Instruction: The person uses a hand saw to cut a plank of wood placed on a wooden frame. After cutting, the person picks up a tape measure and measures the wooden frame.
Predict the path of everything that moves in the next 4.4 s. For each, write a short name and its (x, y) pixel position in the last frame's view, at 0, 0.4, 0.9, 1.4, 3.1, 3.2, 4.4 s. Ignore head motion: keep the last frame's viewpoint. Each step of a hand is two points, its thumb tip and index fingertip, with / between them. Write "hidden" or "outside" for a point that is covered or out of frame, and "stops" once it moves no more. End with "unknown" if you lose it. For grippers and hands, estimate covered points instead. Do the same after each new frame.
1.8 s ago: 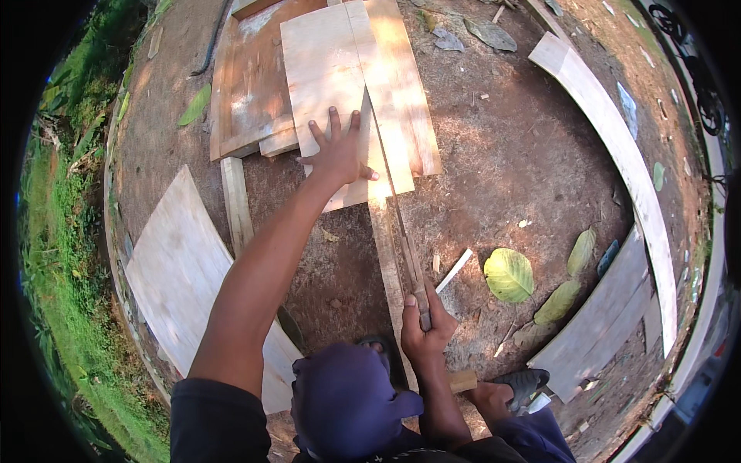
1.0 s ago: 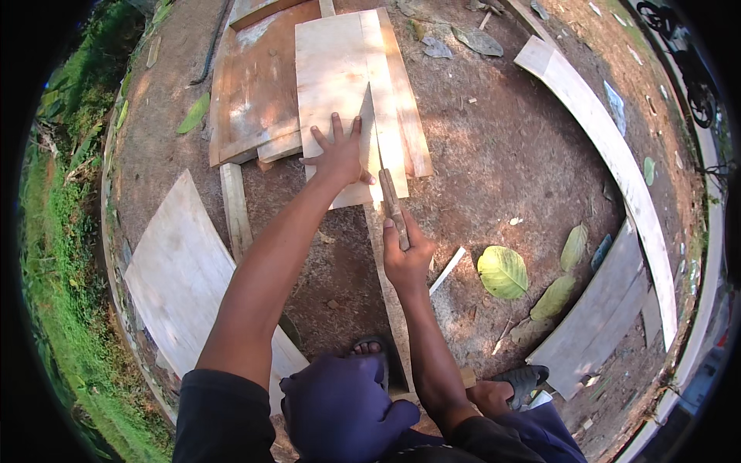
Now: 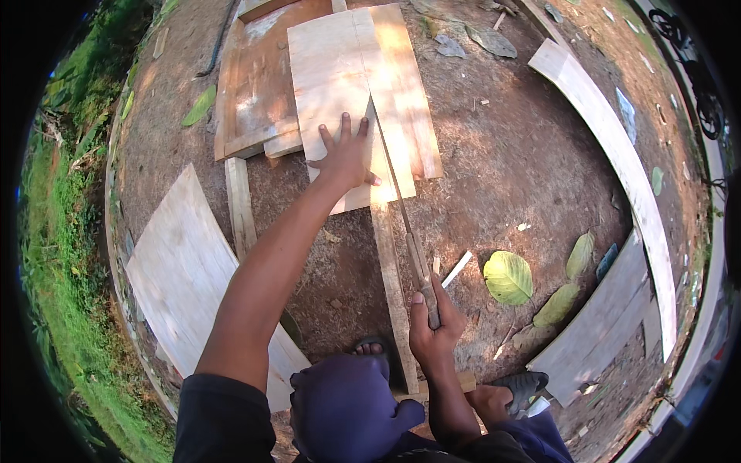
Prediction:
hand saw with wooden handle: (404, 214) (393, 169) (387, 161) (390, 161) (405, 226) (407, 230) (395, 194)
right hand: (415, 294)/(429, 272) (400, 225)/(411, 208) (393, 214)/(405, 196) (395, 211)/(405, 197) (413, 288)/(423, 269) (414, 294)/(424, 275) (404, 255)/(416, 236)

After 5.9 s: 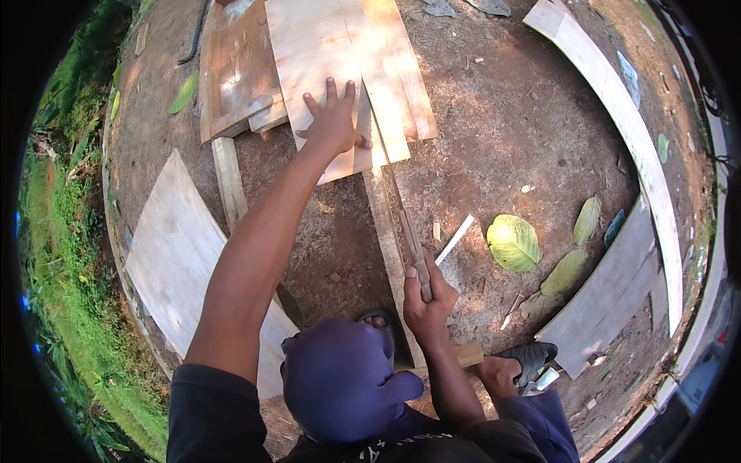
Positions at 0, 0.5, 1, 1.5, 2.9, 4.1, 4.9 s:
hand saw with wooden handle: (397, 194) (398, 200) (396, 203) (384, 145) (383, 122) (396, 170) (392, 151)
pale rectangular plywood plank: (318, 69) (322, 71) (321, 71) (315, 65) (315, 49) (316, 50) (320, 62)
right hand: (407, 265)/(421, 242) (407, 269)/(421, 245) (410, 272)/(422, 251) (390, 206)/(404, 188) (392, 176)/(406, 159) (416, 260)/(425, 237) (405, 216)/(413, 203)

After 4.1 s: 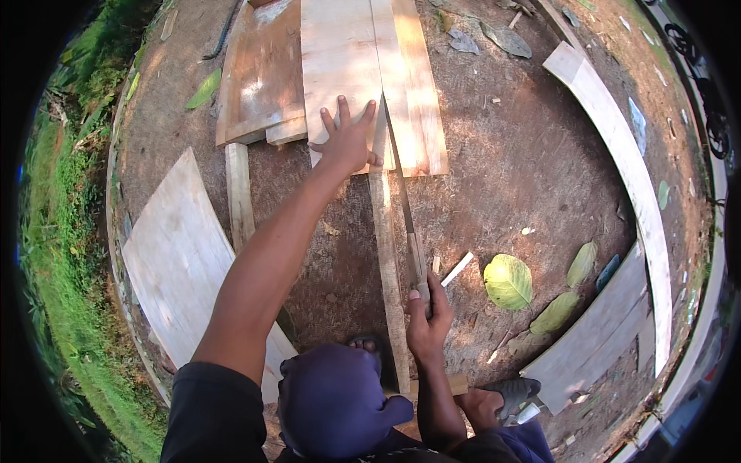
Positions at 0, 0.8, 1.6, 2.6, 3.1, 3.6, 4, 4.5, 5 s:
hand saw with wooden handle: (404, 203) (402, 184) (404, 214) (400, 200) (402, 188) (399, 177) (405, 208) (404, 203) (404, 190)
pale rectangular plywood plank: (340, 72) (342, 84) (341, 87) (342, 84) (342, 83) (342, 83) (339, 85) (342, 82) (344, 81)
right hand: (414, 291)/(424, 270) (408, 248)/(417, 236) (413, 285)/(421, 271) (410, 265)/(420, 251) (412, 250)/(422, 237) (409, 238)/(419, 226) (410, 271)/(420, 258) (410, 265)/(420, 250) (412, 245)/(418, 235)

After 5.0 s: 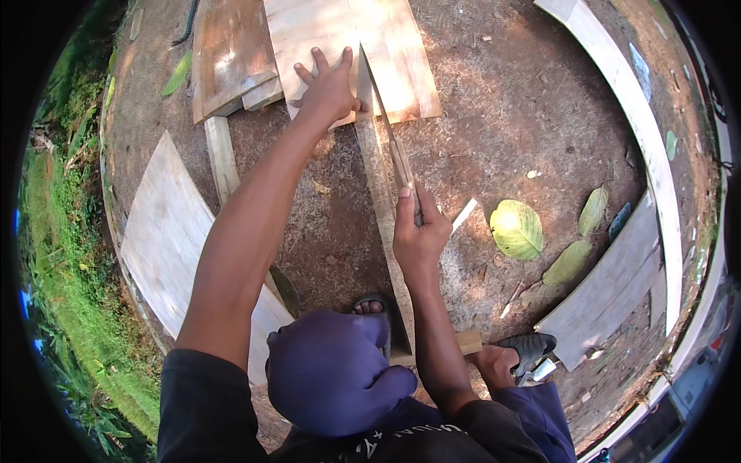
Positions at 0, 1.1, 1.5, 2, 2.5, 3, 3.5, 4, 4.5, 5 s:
hand saw with wooden handle: (390, 137) (392, 165) (390, 154) (395, 171) (400, 187) (401, 194) (401, 189) (400, 179) (396, 169) (390, 149)
right hand: (404, 194)/(411, 183) (409, 237)/(418, 222) (410, 221)/(418, 205) (409, 241)/(419, 225) (416, 261)/(425, 244) (416, 269)/(424, 251) (412, 258)/(423, 242) (412, 240)/(419, 224) (405, 229)/(413, 215) (403, 211)/(412, 198)

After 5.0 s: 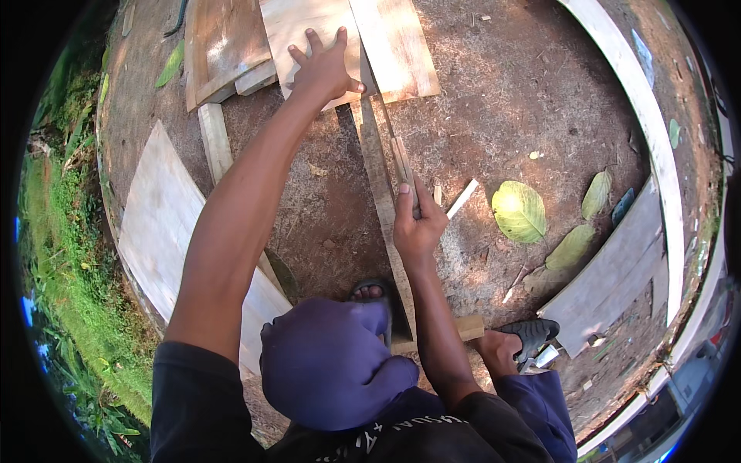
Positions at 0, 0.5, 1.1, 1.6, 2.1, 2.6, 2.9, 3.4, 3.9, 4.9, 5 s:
hand saw with wooden handle: (391, 130) (436, 159) (499, 180) (494, 169) (494, 173) (499, 204) (498, 152) stops
pale rectangular plywood plank: (309, 24) (310, 18) (310, 14) (320, 10) outside (467, 83) (482, 180) (476, 186) (481, 179) (516, 168) (530, 171)
left hand: (362, 86)/(346, 29) (361, 93)/(346, 32) (310, 78)/(296, 91) (314, 62)/(319, 68) (331, 99)/(322, 99) (378, 190)/(372, 179) (428, 266)/(430, 240) (394, 249)/(381, 243) (402, 244)/(407, 243) (395, 238)/(401, 230) (397, 238)/(405, 229)
right hand: (404, 192)/(414, 179) (451, 238)/(460, 221) (483, 225)/(498, 210) (461, 222)/(480, 205) (458, 223)/(477, 205) (457, 211)/(465, 193) (453, 212)/(453, 199) (460, 216)/(463, 199) (459, 213)/(463, 196) (455, 228)/(461, 206) (465, 230)/(472, 206)

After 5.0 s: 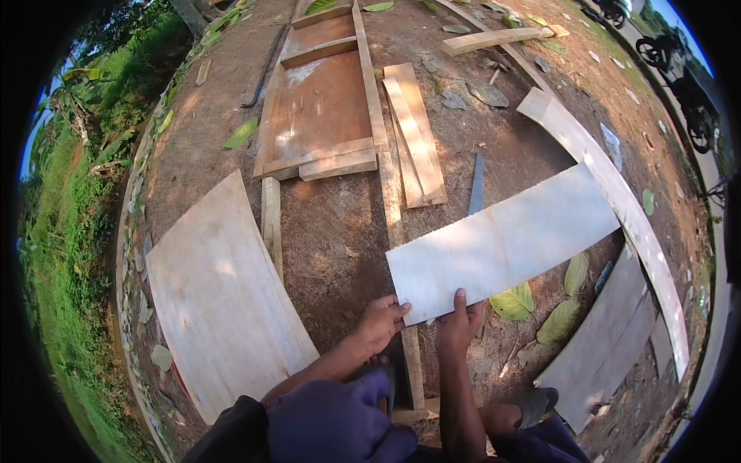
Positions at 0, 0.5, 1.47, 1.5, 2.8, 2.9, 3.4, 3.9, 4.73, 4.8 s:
pale rectangular plywood plank: (507, 243) (483, 250) (497, 248) (498, 247) (490, 237) (492, 236) (473, 219) (285, 243) (209, 332) (210, 331)
left hand: (407, 301)/(413, 298) (408, 303)/(424, 287) (421, 305)/(429, 288) (421, 305)/(429, 288) (391, 264)/(391, 248) (390, 263)/(393, 249) (387, 270)/(378, 247) (314, 277)/(321, 270) (190, 355)/(180, 355) (189, 352)/(177, 353)
right hand: (461, 291)/(466, 276) (491, 281)/(482, 262) (497, 285)/(491, 265) (496, 285)/(491, 265) (474, 295)/(475, 269) (475, 295)/(475, 269) (456, 286)/(456, 270) (351, 333)/(345, 304) (374, 311)/(383, 289) (373, 309)/(383, 286)

